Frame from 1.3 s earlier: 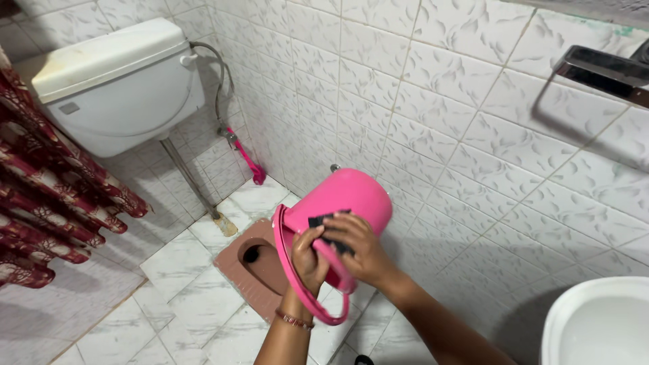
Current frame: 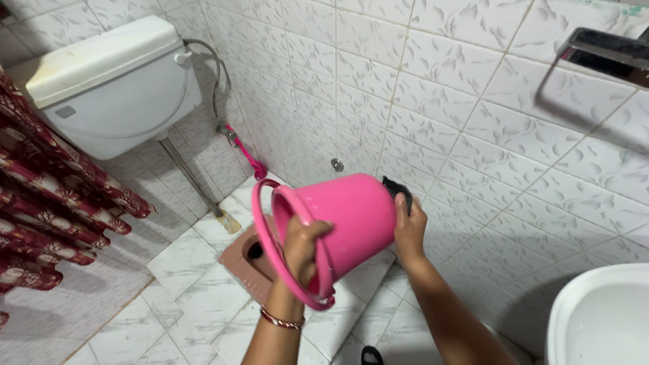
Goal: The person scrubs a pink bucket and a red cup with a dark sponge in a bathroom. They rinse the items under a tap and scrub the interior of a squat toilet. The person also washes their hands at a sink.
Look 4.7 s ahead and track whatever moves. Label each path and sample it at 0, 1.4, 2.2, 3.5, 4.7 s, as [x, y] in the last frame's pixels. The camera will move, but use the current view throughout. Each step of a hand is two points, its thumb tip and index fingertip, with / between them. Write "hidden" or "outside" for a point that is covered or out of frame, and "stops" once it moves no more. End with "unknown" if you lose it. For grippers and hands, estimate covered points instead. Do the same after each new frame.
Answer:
pink plastic bucket: [333, 228] [343, 232] [324, 229] [336, 209] [353, 230]
dark scrubbing sponge: [399, 192] [367, 169] [355, 201] hidden [338, 193]
left hand: [329, 225]/[330, 211] [322, 251]/[326, 243] [353, 268]/[349, 267] [346, 245]/[344, 236] [348, 235]/[344, 225]
right hand: [395, 198]/[388, 201] [362, 173]/[358, 172] [336, 177]/[329, 177] [331, 193]/[322, 186] [329, 193]/[332, 188]

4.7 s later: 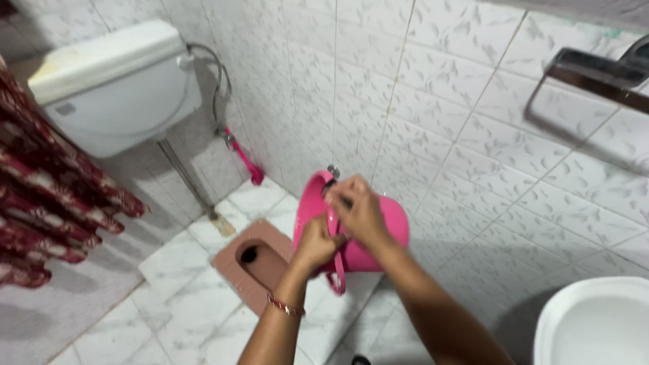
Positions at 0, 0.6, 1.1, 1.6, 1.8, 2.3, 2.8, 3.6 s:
pink plastic bucket: [351, 231] [341, 217] [348, 235] [330, 235] [326, 231] [354, 229] [377, 244] [345, 241]
dark scrubbing sponge: [338, 195] [369, 178] [338, 214] [358, 190] [344, 211] [386, 173] [362, 191] [376, 190]
left hand: [347, 236]/[342, 226] [356, 241]/[334, 234] [349, 233]/[331, 231] [343, 237]/[328, 229] [342, 235]/[329, 224] [357, 255]/[340, 255] [364, 237]/[356, 231] [374, 265]/[356, 256]
right hand: [329, 194]/[332, 189] [353, 164]/[355, 165] [332, 206]/[336, 204] [336, 206]/[337, 203] [337, 221]/[337, 216] [367, 155]/[372, 162] [344, 188]/[353, 182] [372, 201]/[377, 190]

